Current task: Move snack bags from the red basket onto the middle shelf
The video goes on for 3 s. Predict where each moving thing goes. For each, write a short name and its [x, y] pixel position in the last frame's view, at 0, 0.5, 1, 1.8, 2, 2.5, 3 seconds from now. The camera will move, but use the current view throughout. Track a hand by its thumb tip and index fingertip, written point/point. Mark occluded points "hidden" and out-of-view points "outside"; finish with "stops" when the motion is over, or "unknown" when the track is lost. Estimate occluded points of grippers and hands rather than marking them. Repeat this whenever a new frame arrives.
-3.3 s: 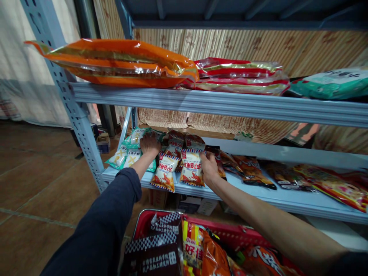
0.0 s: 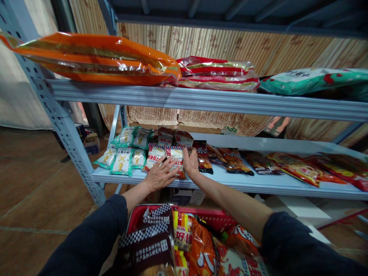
left hand: [174, 180]/[181, 169] [174, 179]/[181, 167] [174, 179]/[180, 164] [173, 175]/[179, 161] [174, 174]/[179, 160] [173, 176]/[178, 162] [172, 175]/[173, 163]

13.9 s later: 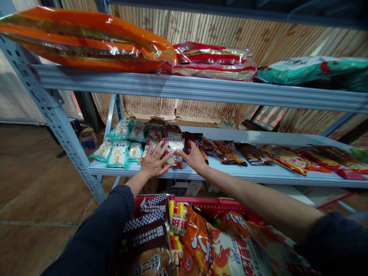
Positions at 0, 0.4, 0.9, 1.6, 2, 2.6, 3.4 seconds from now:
left hand: [169, 166]/[173, 152] [169, 166]/[172, 151] [170, 167]/[172, 152] [170, 169]/[172, 155] [170, 169]/[171, 153] [153, 160]/[154, 149] [152, 165]/[154, 158]
right hand: [179, 150]/[186, 141] [173, 145]/[171, 137] [172, 146]/[168, 138] [180, 159]/[187, 146] [174, 161]/[179, 153] [176, 155]/[180, 147] [176, 160]/[177, 151]

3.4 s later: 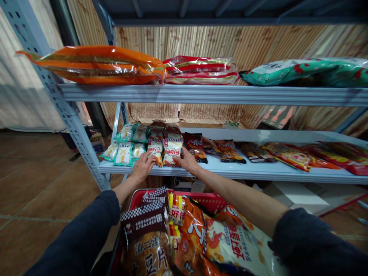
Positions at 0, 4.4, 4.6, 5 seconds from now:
left hand: [153, 163]/[155, 157] [172, 165]/[174, 156] [174, 165]/[175, 156] [175, 168]/[176, 155]

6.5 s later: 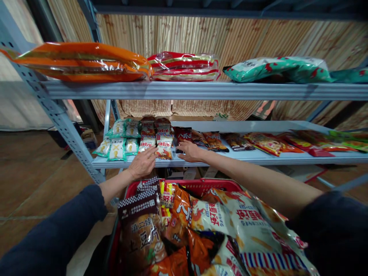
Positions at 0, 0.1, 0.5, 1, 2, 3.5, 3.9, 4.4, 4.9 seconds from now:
white and orange shrimp snack twin pack: [256, 242] [256, 242] [256, 242] [256, 242] [256, 242] [232, 247] [197, 203] [182, 203] [183, 203]
white and orange shrimp snack bag: [227, 263] [227, 263] [227, 263] [227, 263] outside outside stops
left hand: [154, 162]/[160, 157] [155, 166]/[159, 163] [164, 185]/[167, 187] [201, 229]/[203, 233] [199, 274]/[205, 268] [214, 239]/[212, 227] [191, 217]/[191, 207] [174, 215]/[169, 193] [169, 203]/[169, 191]

